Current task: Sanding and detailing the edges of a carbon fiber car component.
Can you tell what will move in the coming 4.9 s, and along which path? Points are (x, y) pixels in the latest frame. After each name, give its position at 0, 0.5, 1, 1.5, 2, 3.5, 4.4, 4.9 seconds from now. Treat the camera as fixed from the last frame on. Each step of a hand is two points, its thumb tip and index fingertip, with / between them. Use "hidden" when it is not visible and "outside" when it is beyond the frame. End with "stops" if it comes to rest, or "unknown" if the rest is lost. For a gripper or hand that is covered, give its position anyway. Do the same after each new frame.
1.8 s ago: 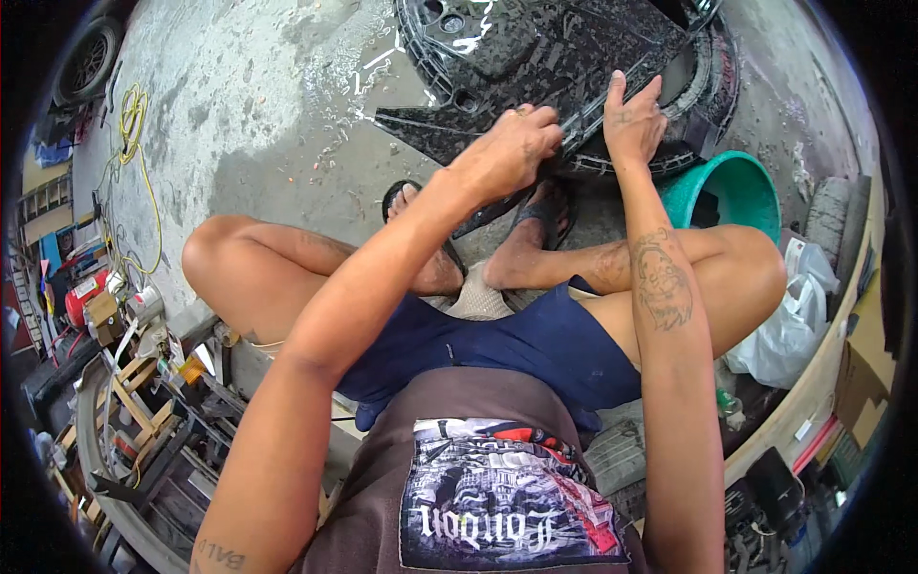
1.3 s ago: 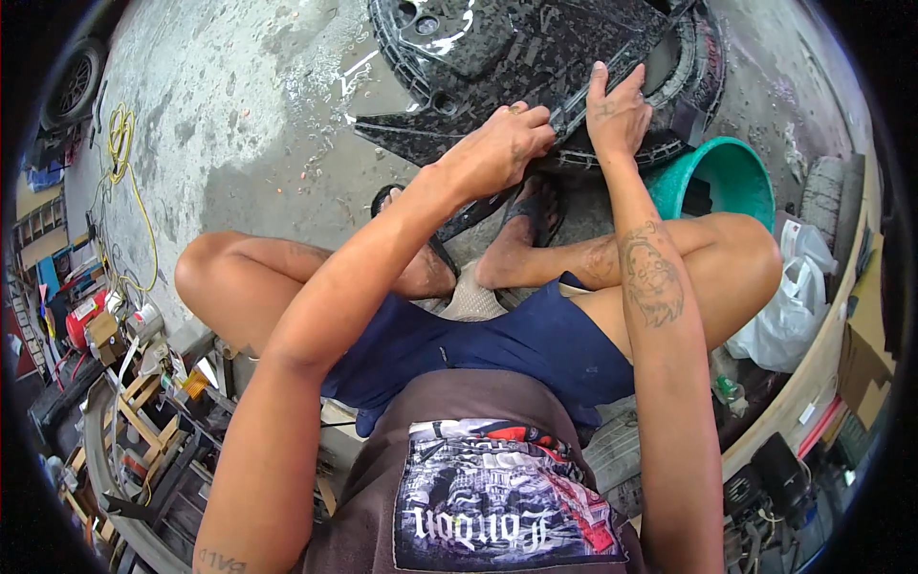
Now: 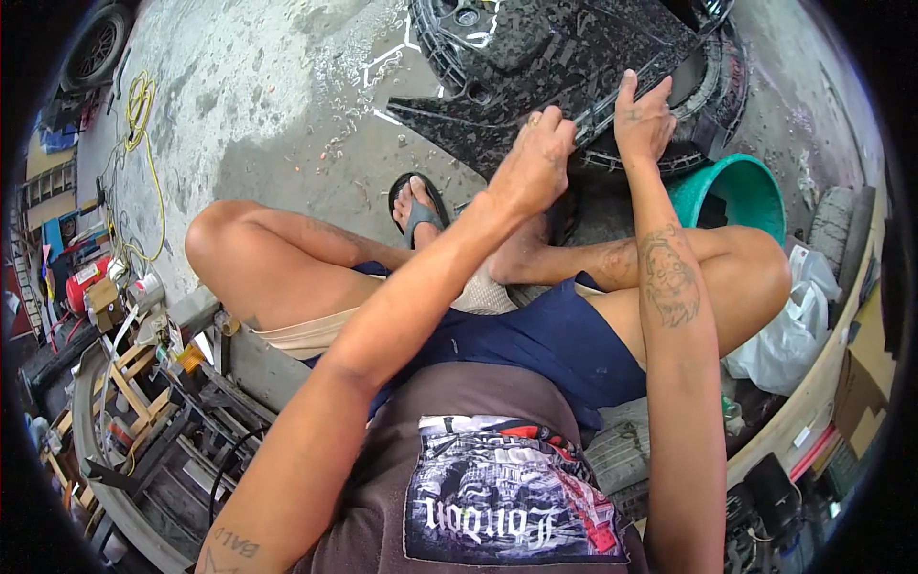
black carbon fiber car panel: (591, 40) (591, 36) (592, 47) (596, 51) (590, 7) (590, 7) (590, 7) (600, 8)
black sanding pad: (539, 118) (540, 109) (543, 106) (547, 103) (475, 131) (576, 88) (517, 82) (517, 137)
left hand: (562, 142)/(564, 138) (564, 148)/(566, 143) (573, 131)/(572, 127) (574, 129)/(576, 125) (499, 123)/(495, 126) (567, 87)/(565, 74) (490, 65)/(505, 57) (518, 173)/(538, 145)
right hand: (626, 69)/(670, 80) (627, 70)/(670, 81) (625, 73)/(669, 83) (624, 72)/(666, 83) (651, 61)/(695, 77) (589, 92)/(588, 97) (530, 72)/(534, 55) (638, 63)/(677, 70)

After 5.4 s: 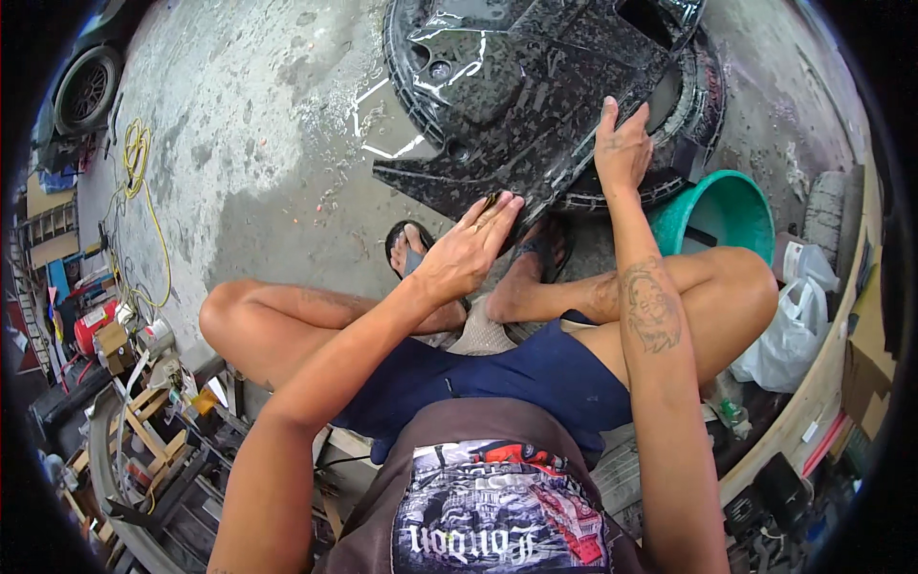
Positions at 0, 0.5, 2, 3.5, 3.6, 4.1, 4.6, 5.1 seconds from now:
black carbon fiber car panel: (574, 60) (567, 83) (624, 36) (641, 7) (641, 8) (630, 16) (607, 16) (605, 32)
black sanding pad: (496, 204) (518, 177) (522, 181) hidden (510, 128) (518, 152) (519, 162) (518, 170)
left hand: (507, 228)/(530, 185) (505, 227)/(526, 186) (513, 201)/(523, 166) (520, 150)/(531, 124) (483, 133)/(505, 114) (514, 172)/(518, 142) (519, 188)/(527, 152) (518, 196)/(525, 160)
right hand: (608, 97)/(646, 105) (605, 96)/(642, 102) (660, 96)/(702, 73) (652, 87)/(705, 70) (652, 86)/(705, 69) (654, 87)/(701, 66) (654, 92)/(704, 76) (666, 96)/(708, 87)

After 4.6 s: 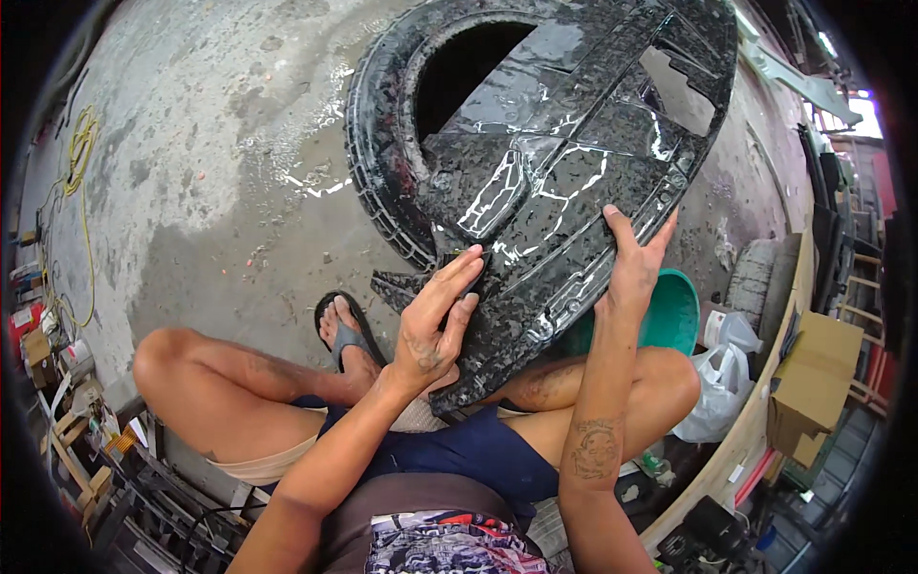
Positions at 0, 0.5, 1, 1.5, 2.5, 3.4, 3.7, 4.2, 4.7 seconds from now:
black carbon fiber car panel: (588, 126) (581, 141) (580, 145) (579, 152) (585, 154) (699, 142) (717, 140) (719, 114) (711, 122)
black sanding pad: (470, 270) (468, 277) (467, 276) (462, 275) (459, 271) (478, 260) (479, 273) (457, 280) (443, 283)
left hand: (468, 296)/(480, 260) (465, 303)/(476, 267) (465, 303)/(473, 269) (460, 302)/(464, 268) (454, 298)/(460, 264) (464, 291)/(491, 249) (456, 305)/(488, 268) (443, 316)/(470, 282) (432, 318)/(455, 284)
right hand: (614, 208)/(663, 189) (625, 214)/(664, 200) (628, 214)/(661, 198) (640, 206)/(654, 192) (639, 198)/(634, 187) (690, 222)/(661, 187) (705, 239)/(674, 203) (697, 244)/(676, 215) (688, 258)/(683, 221)

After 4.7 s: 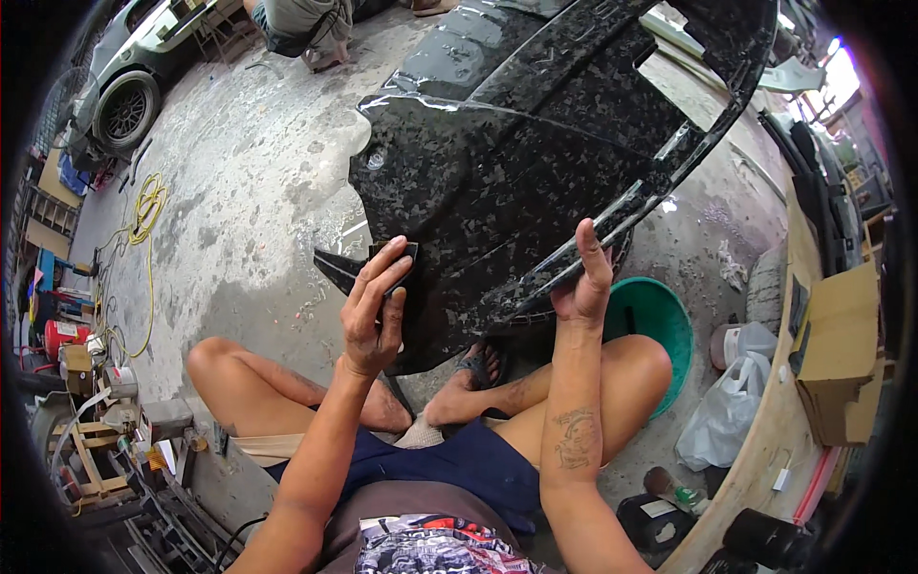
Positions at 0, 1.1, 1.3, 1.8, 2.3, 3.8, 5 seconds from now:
black carbon fiber car panel: (545, 122) (535, 113) (529, 114) (509, 159) (506, 190) (520, 203) (508, 197)
black sanding pad: (402, 260) (403, 277) (403, 279) (416, 277) (431, 278) (325, 303) (419, 317)
left hand: (399, 286)/(408, 259) (402, 303)/(411, 276) (403, 303)/(412, 276) (416, 298)/(421, 276) (440, 291)/(442, 272) (331, 304)/(320, 307) (428, 317)/(426, 314)
right hand: (583, 224)/(582, 205) (544, 239)/(564, 199) (543, 235)/(559, 198) (532, 220)/(532, 210) (540, 232)/(532, 227) (552, 226)/(576, 229) (546, 210)/(584, 216)

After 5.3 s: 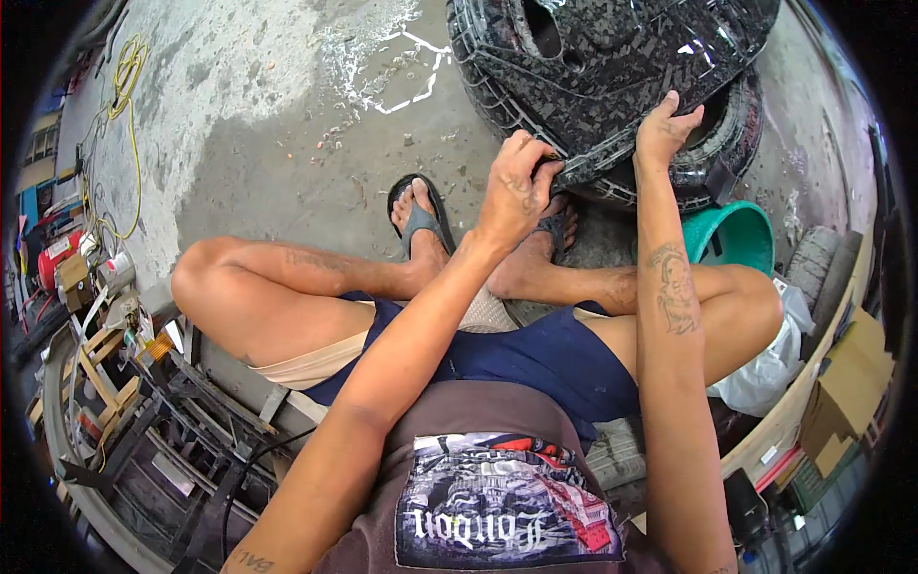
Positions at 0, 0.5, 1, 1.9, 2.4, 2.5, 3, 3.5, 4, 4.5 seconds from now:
black carbon fiber car panel: (624, 46) (622, 51) (615, 56) (573, 81) (574, 79) (573, 81) (575, 82) (553, 83) (567, 73) (639, 31)
black sanding pad: (544, 161) (554, 157) (533, 160) (564, 140) (562, 141) (548, 114) (514, 154) (557, 148) (555, 138) (696, 153)
left hand: (546, 166)/(544, 157) (556, 162)/(561, 153) (545, 158)/(545, 148) (569, 138)/(566, 130) (566, 131)/(560, 124) (559, 116)/(549, 109) (530, 145)/(520, 140) (560, 145)/(560, 139) (559, 133)/(553, 128) (685, 117)/(676, 110)
right hand: (671, 88)/(706, 108) (672, 90)/(704, 109) (670, 90)/(703, 107) (667, 85)/(697, 97) (667, 86)/(698, 99) (668, 87)/(700, 99) (651, 89)/(690, 111) (654, 92)/(691, 107) (653, 90)/(692, 106) (694, 103)/(689, 107)

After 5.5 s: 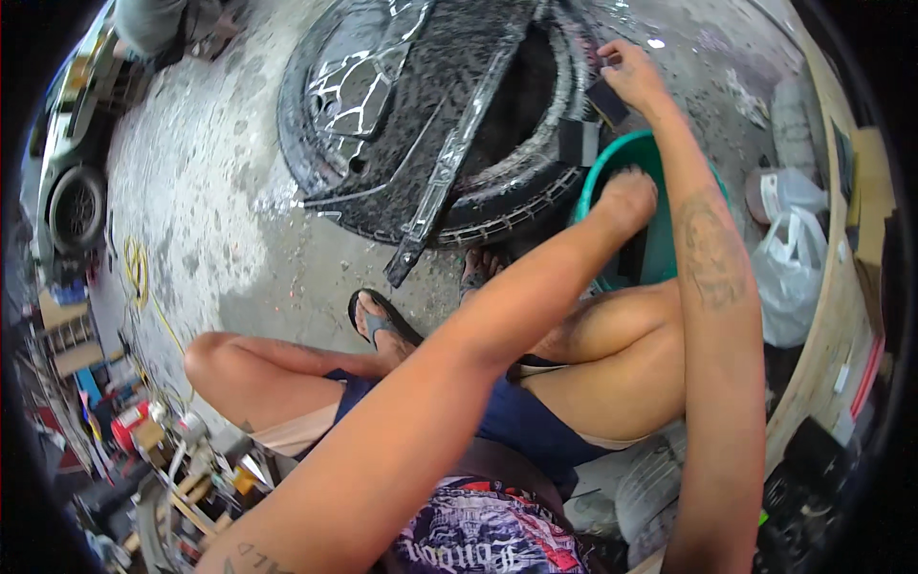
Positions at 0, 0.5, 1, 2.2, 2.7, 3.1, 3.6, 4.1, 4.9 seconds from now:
black carbon fiber car panel: (438, 72) (438, 72) (438, 72) (438, 72) (438, 72) (438, 72) (438, 72) (438, 72) (438, 130)
dark sandpaper sheet: (578, 141) (576, 137) (540, 158) (384, 291) (376, 294) (362, 305) (365, 297) (370, 284) (370, 243)
narrow brown sanding block: hidden hidden (383, 269) (393, 283) (371, 295) (383, 323) (389, 307) (394, 297) (384, 264)
left hand: (640, 195)/(637, 194) (625, 243)/(622, 229) (371, 286)/(382, 271) (391, 284)/(386, 256) (359, 287)/(367, 253) (370, 291)/(377, 263) (380, 297)/(378, 272) (392, 286)/(387, 271) (398, 247)/(388, 241)
right hand: (597, 72)/(599, 55) (589, 143)/(583, 106) (580, 131)/(591, 114) (416, 283)/(419, 247) (429, 260)/(429, 222) (403, 285)/(391, 248) (408, 278)/(407, 258) (405, 274)/(399, 261) (441, 182)/(477, 144)

